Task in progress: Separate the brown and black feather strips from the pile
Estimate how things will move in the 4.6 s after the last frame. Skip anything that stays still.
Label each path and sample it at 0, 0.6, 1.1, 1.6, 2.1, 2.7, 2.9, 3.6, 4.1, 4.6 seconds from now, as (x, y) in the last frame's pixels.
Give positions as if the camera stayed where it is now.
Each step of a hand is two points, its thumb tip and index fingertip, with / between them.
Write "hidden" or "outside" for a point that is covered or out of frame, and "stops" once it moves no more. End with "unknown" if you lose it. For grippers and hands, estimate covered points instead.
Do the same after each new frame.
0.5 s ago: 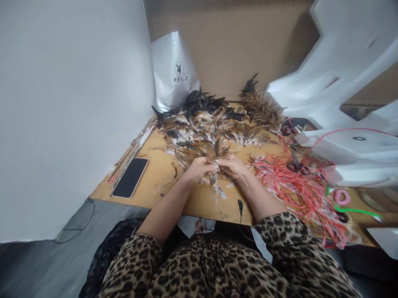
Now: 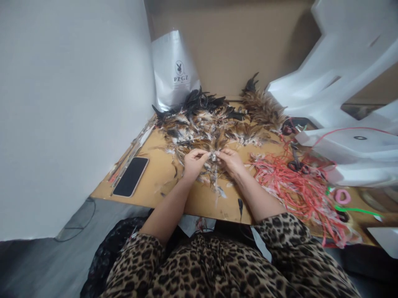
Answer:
left hand: (210, 154)/(209, 154) (209, 156)/(210, 157) (210, 156)/(210, 155) (209, 155)/(210, 157) (211, 155)/(211, 158) (212, 155)/(209, 157) (212, 157)/(210, 157) (215, 161)/(216, 164) (213, 157)/(212, 157) (213, 157)/(211, 155)
right hand: (216, 152)/(219, 156) (213, 155)/(215, 160) (214, 153)/(216, 159) (213, 155)/(215, 160) (215, 155)/(218, 159) (216, 152)/(217, 153) (214, 153)/(215, 155) (218, 153)/(219, 154) (225, 147)/(227, 146) (214, 154)/(218, 157)

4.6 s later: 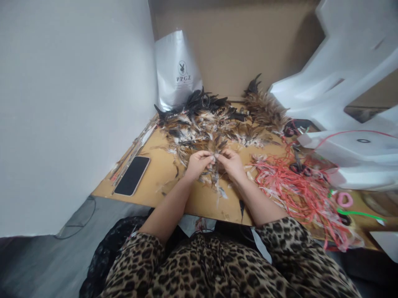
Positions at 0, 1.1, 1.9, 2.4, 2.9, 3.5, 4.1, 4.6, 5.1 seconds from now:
bunch of brown and black feathers: (216, 148) (212, 148) (210, 144) (217, 142) (247, 129) (244, 134) (248, 134) stops
left hand: (215, 157)/(212, 156) (209, 153)/(207, 155) (210, 154)/(208, 158) (204, 149)/(204, 147) (200, 148)/(201, 147) (199, 147)/(199, 146) (193, 145)/(194, 144) (193, 147)/(195, 147) (186, 144)/(190, 147)
right hand: (216, 154)/(220, 158) (213, 157)/(217, 158) (211, 158)/(213, 160) (217, 155)/(218, 156) (248, 133)/(248, 134) (244, 140)/(244, 141) (241, 139)/(239, 140) (227, 143)/(225, 145) (215, 155)/(213, 156)

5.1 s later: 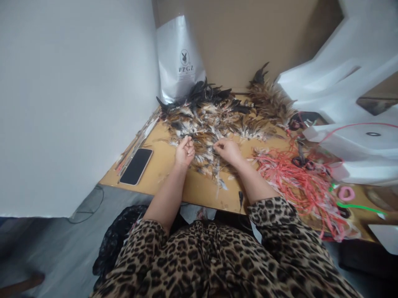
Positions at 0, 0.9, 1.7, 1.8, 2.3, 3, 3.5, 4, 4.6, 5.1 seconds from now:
left hand: (188, 136)/(192, 139) (196, 140)/(198, 141) (208, 146)/(206, 149) (207, 145)/(206, 149) (210, 147)/(209, 149) (208, 147)/(207, 146) (210, 149)/(209, 148) (211, 151)/(211, 150) (211, 150)/(211, 149) (212, 152)/(213, 152)

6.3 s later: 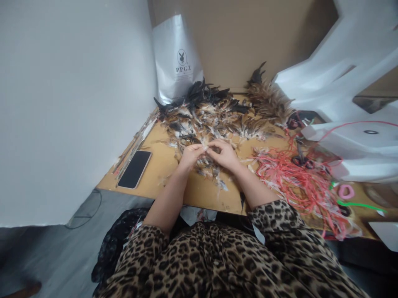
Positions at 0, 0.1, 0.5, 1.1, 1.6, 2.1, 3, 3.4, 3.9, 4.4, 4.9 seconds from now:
bunch of tan and white feathers: (205, 141) (205, 141) (209, 143) (193, 136) (192, 135) (205, 141) (207, 139) (207, 141) (195, 134) (194, 134) (204, 140)
left hand: (207, 148)/(209, 148) (208, 148)/(209, 149) (212, 152)/(212, 154) (197, 142)/(197, 141) (197, 142)/(197, 141) (207, 149)/(209, 148) (209, 148)/(207, 148) (209, 150)/(210, 150) (199, 143)/(199, 143) (199, 143)/(199, 143) (206, 149)/(206, 149)
right hand: (208, 150)/(207, 147) (209, 148)/(208, 146) (210, 147)/(210, 149) (208, 156)/(209, 158) (209, 152)/(213, 154) (214, 143)/(217, 147) (211, 145)/(214, 148) (210, 146)/(212, 148) (205, 161)/(208, 163) (210, 146)/(211, 149) (211, 144)/(210, 146)

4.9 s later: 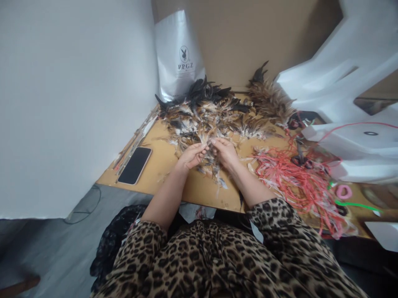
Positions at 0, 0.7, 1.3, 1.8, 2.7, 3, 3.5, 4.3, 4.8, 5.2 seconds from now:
bunch of tan and white feathers: (205, 137) (209, 139) (198, 133) (196, 132) (208, 139) (209, 139) (210, 137) (213, 137) (213, 136) (195, 132)
left hand: (206, 147)/(206, 147) (210, 148)/(211, 149) (201, 141)/(201, 143) (200, 141)/(199, 141) (209, 146)/(210, 147) (211, 148)/(211, 149) (210, 148)/(210, 148) (212, 150)/(213, 152) (213, 151)/(214, 153) (199, 139)/(200, 139)
right hand: (212, 142)/(211, 144) (211, 143)/(213, 146) (209, 157)/(208, 158) (213, 158)/(212, 158) (212, 144)/(214, 148) (211, 145)/(212, 147) (211, 144)/(214, 146) (211, 145)/(212, 147) (208, 145)/(213, 150) (216, 140)/(216, 140)

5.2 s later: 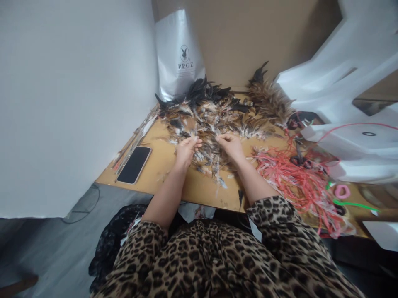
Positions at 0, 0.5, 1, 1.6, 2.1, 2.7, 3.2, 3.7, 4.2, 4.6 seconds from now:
bunch of tan and white feathers: (195, 132) (197, 133) (200, 134) (206, 137) (194, 132) (194, 132) (206, 137) (198, 134) stops
left hand: (199, 139)/(199, 139) (200, 140)/(201, 140) (204, 142)/(205, 143) (209, 146)/(209, 148) (198, 139)/(198, 140) (199, 139)/(199, 140) (209, 146)/(210, 148) (203, 142)/(203, 144) stops
right hand: (216, 139)/(215, 139) (213, 145)/(212, 144) (215, 140)/(216, 142) (210, 142)/(210, 143) (208, 154)/(209, 155) (213, 145)/(213, 147) (211, 143)/(212, 143) (209, 148)/(208, 149) (213, 156)/(212, 157) (213, 148)/(214, 148)

